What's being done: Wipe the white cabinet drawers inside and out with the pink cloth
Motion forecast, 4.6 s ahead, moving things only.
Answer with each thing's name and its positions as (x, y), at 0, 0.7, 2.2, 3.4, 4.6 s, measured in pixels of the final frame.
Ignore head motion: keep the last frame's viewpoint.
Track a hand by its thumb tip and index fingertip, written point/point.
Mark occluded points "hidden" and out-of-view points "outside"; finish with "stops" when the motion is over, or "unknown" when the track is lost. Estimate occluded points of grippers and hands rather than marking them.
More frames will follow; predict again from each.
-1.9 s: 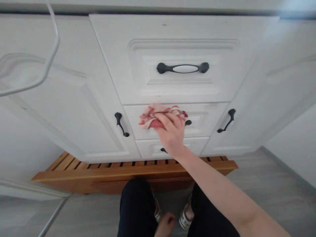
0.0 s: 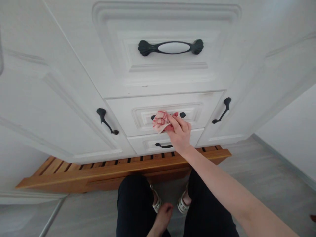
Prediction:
pink cloth: (161, 121) hidden (193, 180) (177, 195) (238, 196)
white drawer with black handle: (165, 143) (165, 143) (168, 144) (171, 155) (170, 169)
left hand: (171, 210)/(174, 210) (172, 212)/(175, 211) (167, 151)/(166, 148) (180, 199)/(179, 193) (179, 209)/(176, 203)

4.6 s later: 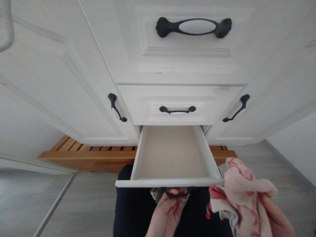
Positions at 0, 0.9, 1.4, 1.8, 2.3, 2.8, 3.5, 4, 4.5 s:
pink cloth: (242, 197) (156, 141) (148, 134) (145, 148) (139, 176) (157, 147) (161, 127) (177, 130) (193, 134)
left hand: (178, 199)/(176, 193) (174, 203)/(177, 196) (174, 202)/(175, 197) (174, 201)/(177, 197) (175, 200)/(176, 196) (174, 203)/(178, 196) (173, 205)/(176, 196) (173, 202)/(176, 195) (172, 201)/(175, 196)
right hand: (252, 195)/(237, 188) (154, 135)/(152, 131) (147, 126)/(144, 123) unknown

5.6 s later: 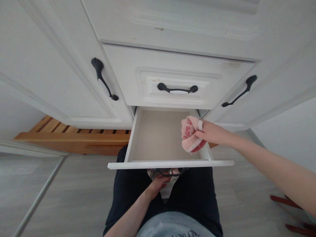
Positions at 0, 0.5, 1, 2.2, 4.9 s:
pink cloth: (192, 134) (184, 114) (164, 115) (136, 154) (152, 115)
white drawer with black handle: (167, 142) (167, 141) (168, 144) (167, 146) (168, 148)
left hand: (170, 179)/(171, 176) (169, 189)/(170, 172) (169, 185)/(170, 176) (165, 180)/(168, 175) (163, 180)/(167, 174)
right hand: (198, 131)/(193, 130) (184, 113)/(185, 112) (161, 116)/(159, 112) (143, 159)/(136, 159) (154, 119)/(152, 118)

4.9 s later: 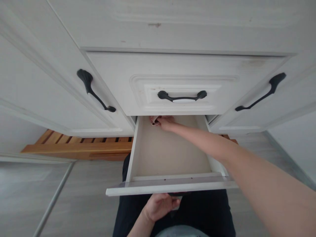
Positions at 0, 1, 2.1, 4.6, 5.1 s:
pink cloth: (155, 120) (173, 162) (188, 164) hidden (151, 165)
white drawer with black handle: (174, 158) (173, 158) (174, 157) hidden (169, 163)
right hand: (157, 125)/(155, 123) (181, 166)/(181, 167) (200, 166)/(196, 164) unknown

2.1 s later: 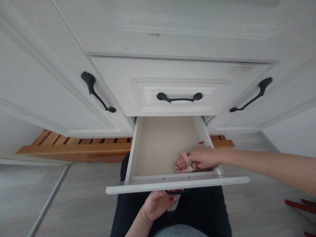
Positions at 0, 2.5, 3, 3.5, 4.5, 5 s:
pink cloth: (186, 163) hidden (149, 165) (193, 164) (186, 165) (180, 165)
white drawer with black handle: (171, 157) hidden (167, 163) (167, 164) (168, 157) (167, 157)

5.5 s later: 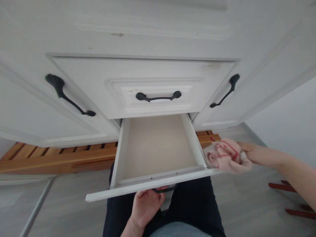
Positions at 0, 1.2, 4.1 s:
pink cloth: (227, 156) (83, 196) (191, 130)
white drawer with black handle: (157, 157) (161, 149) (157, 128)
left hand: (149, 190)/(149, 187) (158, 192)/(165, 183) (157, 186)/(158, 179)
right hand: (232, 159)/(227, 163) (91, 209)/(82, 198) (183, 138)/(184, 131)

